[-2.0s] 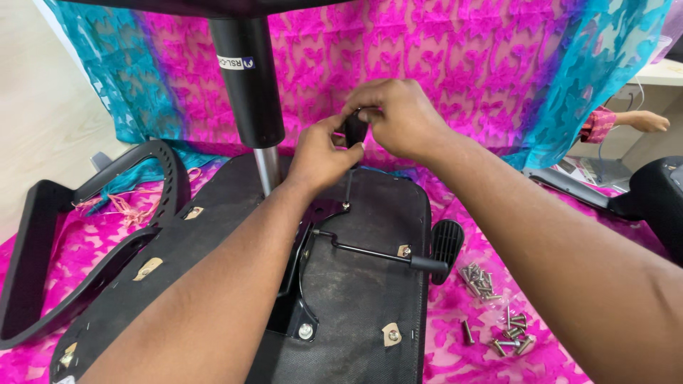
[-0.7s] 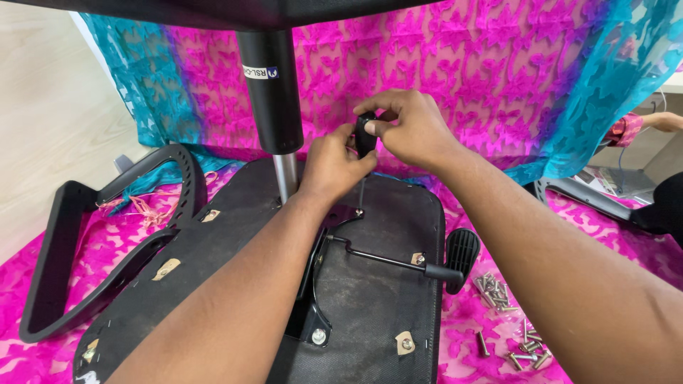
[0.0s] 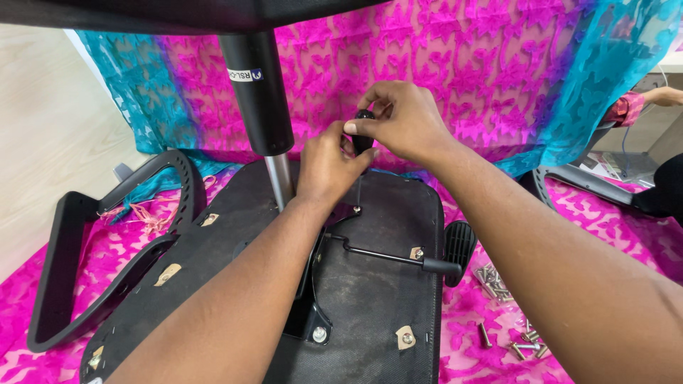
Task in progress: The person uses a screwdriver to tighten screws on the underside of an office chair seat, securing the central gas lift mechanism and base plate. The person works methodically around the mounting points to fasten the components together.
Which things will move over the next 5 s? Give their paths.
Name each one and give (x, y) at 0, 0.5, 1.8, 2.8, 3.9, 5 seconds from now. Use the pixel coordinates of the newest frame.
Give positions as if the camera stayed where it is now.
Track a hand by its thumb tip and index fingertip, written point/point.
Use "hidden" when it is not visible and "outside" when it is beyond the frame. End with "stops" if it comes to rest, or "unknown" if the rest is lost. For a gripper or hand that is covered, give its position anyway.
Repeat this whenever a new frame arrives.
left hand: (374, 152)/(352, 134) (373, 150)/(352, 125) (370, 153)/(352, 133) (368, 151)/(349, 112) (373, 151)/(341, 107) (373, 151)/(343, 110)
right hand: (354, 124)/(365, 108) (357, 119)/(358, 103) (362, 124)/(360, 107) (353, 132)/(347, 108) (356, 131)/(355, 108) (354, 135)/(364, 112)

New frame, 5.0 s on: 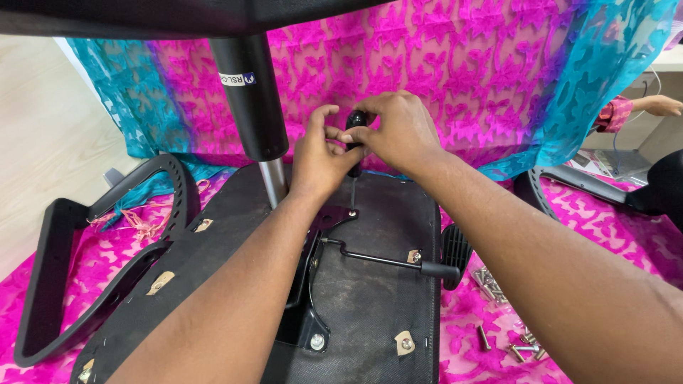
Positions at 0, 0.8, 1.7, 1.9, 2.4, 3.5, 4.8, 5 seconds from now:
black-handled screwdriver: (355, 156) (354, 152) (448, 205) (486, 193) (452, 180) (438, 189) (465, 205) (509, 182)
left hand: (367, 151)/(336, 110) (370, 157)/(340, 115) (472, 219)/(427, 139) (435, 205)/(393, 157) (400, 210)/(399, 192) (449, 185)/(432, 158) (349, 235)/(358, 232) (353, 286)/(360, 284)
right hand: (347, 136)/(357, 111) (346, 134)/(348, 109) (425, 246)/(421, 222) (452, 210)/(455, 194) (429, 205)/(433, 199) (423, 216)/(420, 200) (445, 213)/(454, 200) (479, 183)/(501, 171)

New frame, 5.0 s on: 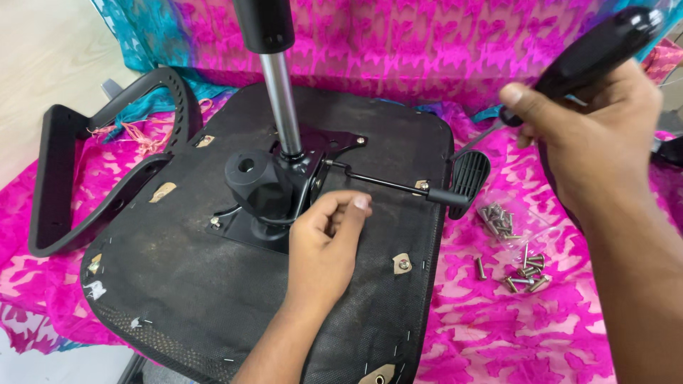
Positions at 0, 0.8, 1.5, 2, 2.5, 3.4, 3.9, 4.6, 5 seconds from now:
black-handled screwdriver: (550, 90) (460, 185) (425, 185) (407, 198) (428, 197) (425, 192) (439, 193) (431, 199) (465, 189)
left hand: (362, 202)/(369, 203) (399, 275)/(398, 263) (417, 260)/(398, 238) (416, 244)/(398, 246) (435, 232)/(420, 202) (430, 231)/(399, 163) (440, 227)/(415, 158) (407, 221)/(392, 158) (211, 243)/(194, 229)
right hand: (514, 92)/(542, 77) (432, 180)/(454, 165) (385, 217)/(424, 191) (428, 168)/(406, 116) (471, 159)/(452, 117) (446, 181)/(441, 125) (468, 169)/(464, 132) (428, 193)/(442, 125) (441, 172)/(442, 175)

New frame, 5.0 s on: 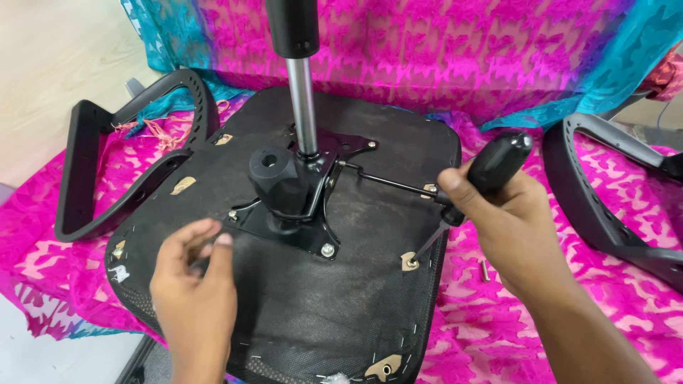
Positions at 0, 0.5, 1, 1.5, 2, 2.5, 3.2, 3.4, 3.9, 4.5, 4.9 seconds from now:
black-handled screwdriver: (470, 192) (474, 168) (425, 198) (423, 189) (426, 197) (420, 200) (420, 202) (420, 203) (417, 206) (482, 208) (532, 161)
left hand: (227, 239)/(211, 226) (271, 235)/(215, 209) (302, 175)/(277, 161) (300, 169)/(285, 158) (297, 167)/(284, 155) (300, 174)/(281, 153) (302, 198)/(278, 155) (288, 209)/(248, 159) (175, 293)/(158, 310) (211, 315)/(207, 315) (208, 326)/(212, 319)
right hand: (447, 176)/(448, 179) (438, 176)/(466, 173) (404, 210)/(428, 203) (398, 205)/(425, 211) (396, 209)/(417, 220) (393, 209)/(427, 220) (392, 216)/(423, 226) (393, 214)/(423, 222) (389, 220)/(415, 217) (443, 186)/(453, 190) (493, 139)/(502, 148)

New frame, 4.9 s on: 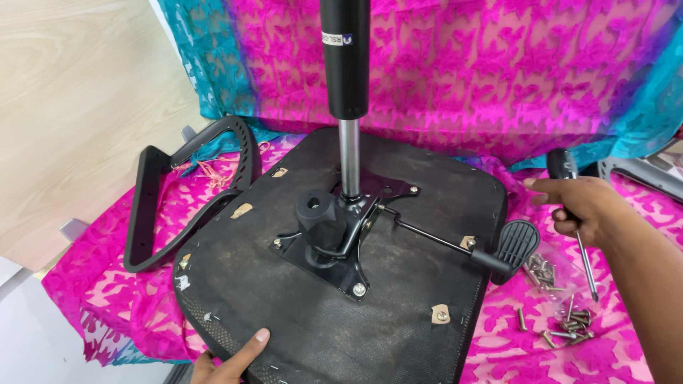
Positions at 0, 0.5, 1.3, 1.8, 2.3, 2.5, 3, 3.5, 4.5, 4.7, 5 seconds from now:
black-handled screwdriver: (572, 209) (502, 180) (498, 183) (501, 176) (505, 176) (503, 172) (509, 182) (501, 185) (544, 278) (543, 278) (544, 285)
black office chair seat with gas lift: (347, 240) (352, 243) (352, 240) (351, 235) (355, 236) (354, 234) (358, 237) (355, 235) (353, 249) stops
left hand: (243, 351)/(247, 344) (260, 336)/(239, 341) (250, 333)/(231, 322) (250, 325)/(224, 328) (251, 326)/(237, 321) (249, 328)/(241, 320) (249, 326)/(240, 314) (245, 319)/(226, 320) (244, 323)/(231, 311) stops
right hand: (530, 186)/(540, 194) (475, 193)/(495, 190) (480, 197)/(501, 197) (484, 191)/(505, 188) (483, 190)/(504, 190) (486, 187)/(514, 188) (485, 193)/(505, 194) (480, 193)/(501, 192) (511, 252)/(522, 272) (508, 247)/(520, 261) (511, 248)/(520, 263)

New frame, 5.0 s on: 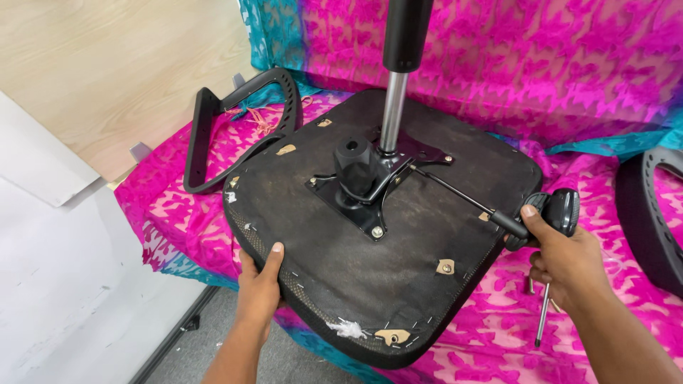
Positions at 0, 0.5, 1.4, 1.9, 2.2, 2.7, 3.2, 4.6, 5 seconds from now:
black-handled screwdriver: (555, 251) (585, 268) (551, 264) (495, 215) (484, 205) (507, 223) (492, 293) (376, 207) (370, 200)
left hand: (278, 245)/(261, 239) (399, 306)/(383, 268) (396, 351)/(401, 343) (398, 362)/(390, 316) (398, 363)/(392, 312) (404, 365)/(401, 300) (431, 299)/(428, 293) (369, 257)/(375, 265) (366, 251)/(368, 265)
right hand: (529, 214)/(535, 229) (553, 234)/(551, 248) (519, 245)/(518, 252) (463, 225)/(499, 194) (479, 213)/(511, 156) (469, 222)/(511, 215) (499, 300)/(500, 294) (459, 288)/(455, 276) (412, 319)/(406, 310)

